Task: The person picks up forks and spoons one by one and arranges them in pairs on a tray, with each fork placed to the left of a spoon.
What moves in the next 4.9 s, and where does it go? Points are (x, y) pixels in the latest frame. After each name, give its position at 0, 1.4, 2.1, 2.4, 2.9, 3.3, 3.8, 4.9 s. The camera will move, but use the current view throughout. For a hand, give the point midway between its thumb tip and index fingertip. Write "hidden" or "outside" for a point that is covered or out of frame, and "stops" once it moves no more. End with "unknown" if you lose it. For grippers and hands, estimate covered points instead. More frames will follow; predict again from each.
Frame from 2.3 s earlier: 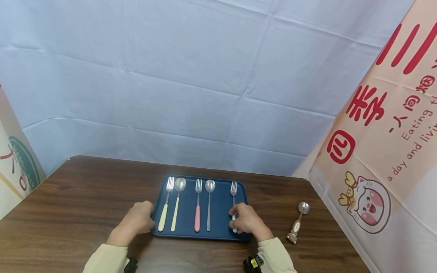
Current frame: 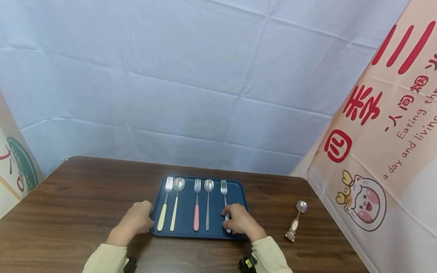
right hand: (228, 220) (233, 217) (248, 215) (256, 215) (269, 215) (283, 220) (294, 229) (294, 226)

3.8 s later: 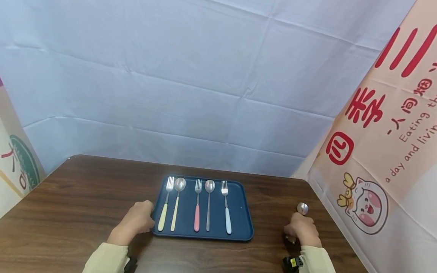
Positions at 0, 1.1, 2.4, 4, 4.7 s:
metal spoon with ornate handle: (298, 221) (296, 220) (281, 214) (251, 207) (243, 207)
right hand: (294, 231) (295, 228) (281, 222) (252, 217) (244, 217)

